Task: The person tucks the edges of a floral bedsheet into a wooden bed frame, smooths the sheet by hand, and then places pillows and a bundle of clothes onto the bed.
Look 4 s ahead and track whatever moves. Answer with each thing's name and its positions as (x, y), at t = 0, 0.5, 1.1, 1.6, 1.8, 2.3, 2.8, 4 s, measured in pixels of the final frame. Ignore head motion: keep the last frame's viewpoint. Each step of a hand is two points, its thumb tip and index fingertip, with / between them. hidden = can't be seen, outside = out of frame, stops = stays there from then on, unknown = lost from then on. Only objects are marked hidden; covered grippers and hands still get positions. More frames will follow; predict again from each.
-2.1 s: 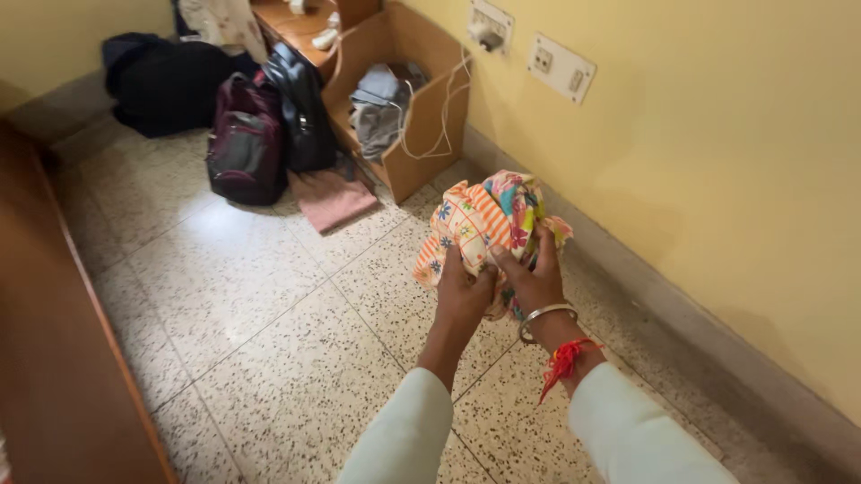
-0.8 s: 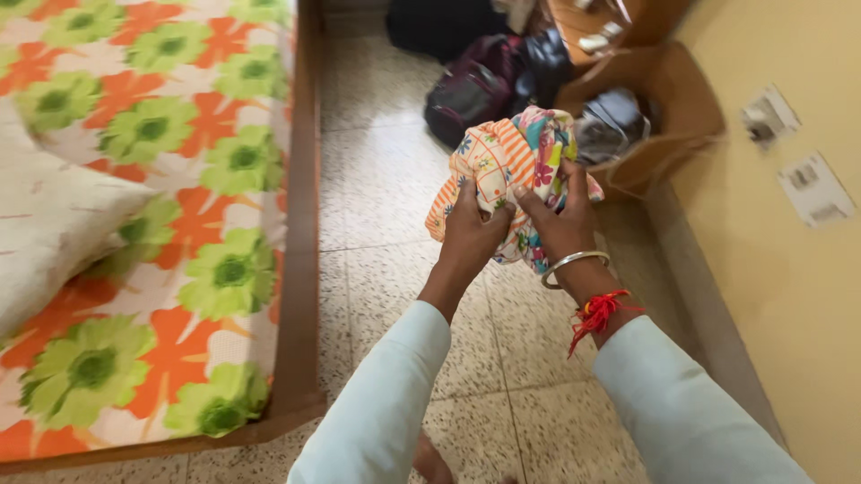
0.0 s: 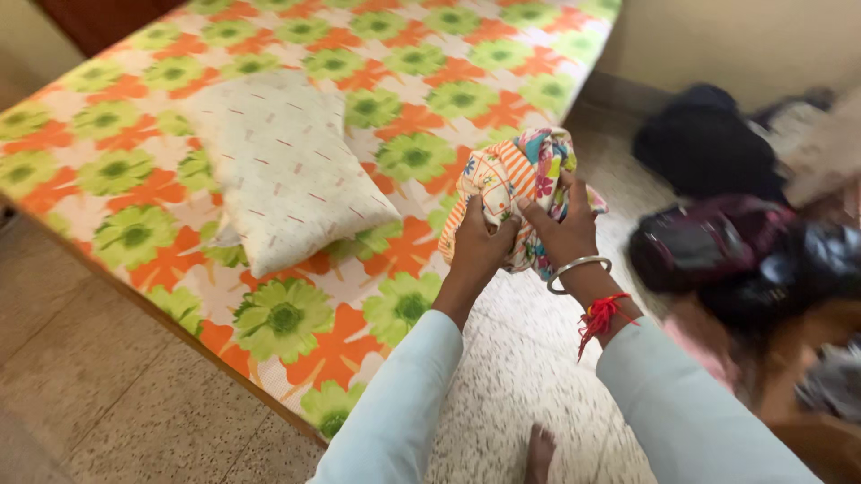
orange striped pillowcase: (491, 188) (434, 141) (381, 139) (339, 147) (323, 143) (329, 142) (348, 149) (350, 155)
pink and blue floral pillowcase: (549, 175) (483, 107) (415, 104) (376, 119) (366, 112) (376, 122) (403, 130) (425, 115)
left hand: (517, 216)/(500, 201) (465, 156)/(448, 146) (409, 149)/(393, 136) (373, 160)/(349, 152) (362, 163)/(343, 154) (356, 157)/(341, 149) (362, 162)/(347, 160) (361, 168)/(339, 151)
right hand: (523, 205)/(555, 174) (466, 144)/(480, 114) (410, 137)/(420, 114) (379, 167)/(382, 141) (366, 166)/(369, 144) (360, 154)/(359, 139) (378, 146)/(373, 132) (374, 143)/(370, 130)

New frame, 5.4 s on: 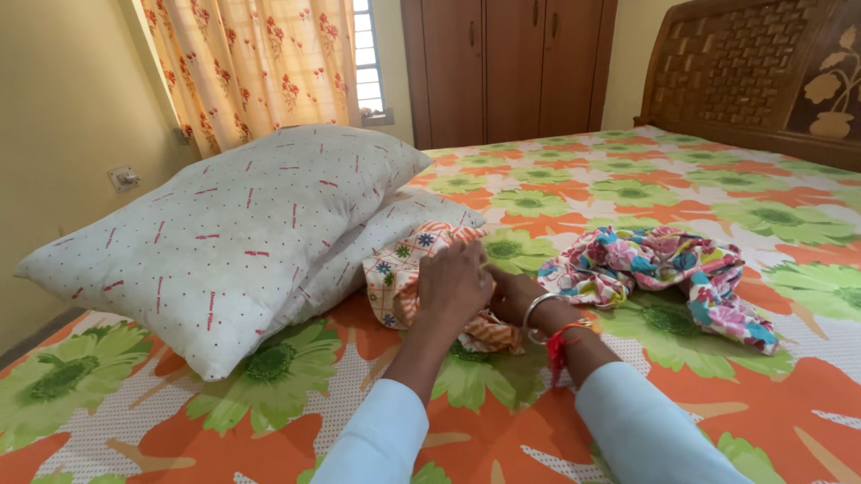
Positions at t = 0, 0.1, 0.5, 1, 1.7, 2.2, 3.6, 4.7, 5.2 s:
orange striped pillowcase: (428, 280) (428, 277) (439, 281) (462, 278) (465, 287) (450, 313) (460, 272) (446, 283) (446, 286)
left hand: (474, 276)/(467, 254) (481, 281)/(469, 266) (459, 256)/(451, 253) (379, 229)/(379, 231) (463, 232)/(448, 223) (459, 272)/(454, 238) (410, 248)/(401, 242) (467, 277)/(459, 265) (481, 293)/(469, 268)
right hand: (491, 306)/(487, 281) (483, 291)/(479, 279) (472, 264)/(484, 261) (548, 269)/(546, 266) (490, 249)/(494, 255) (515, 233)/(518, 235) (562, 243)/(574, 247) (532, 260)/(541, 260) (513, 279)/(492, 247)

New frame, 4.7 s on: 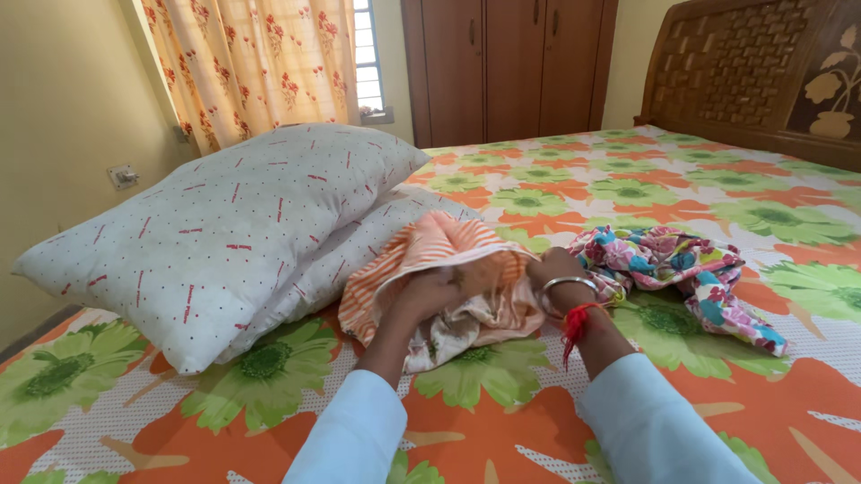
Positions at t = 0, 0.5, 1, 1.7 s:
left hand: (464, 279)/(457, 267) (479, 295)/(467, 270) (438, 300)/(435, 292) (442, 333)/(445, 318)
right hand: (533, 263)/(541, 262) (511, 281)/(491, 248) (552, 278)/(557, 261) (502, 249)/(501, 241)

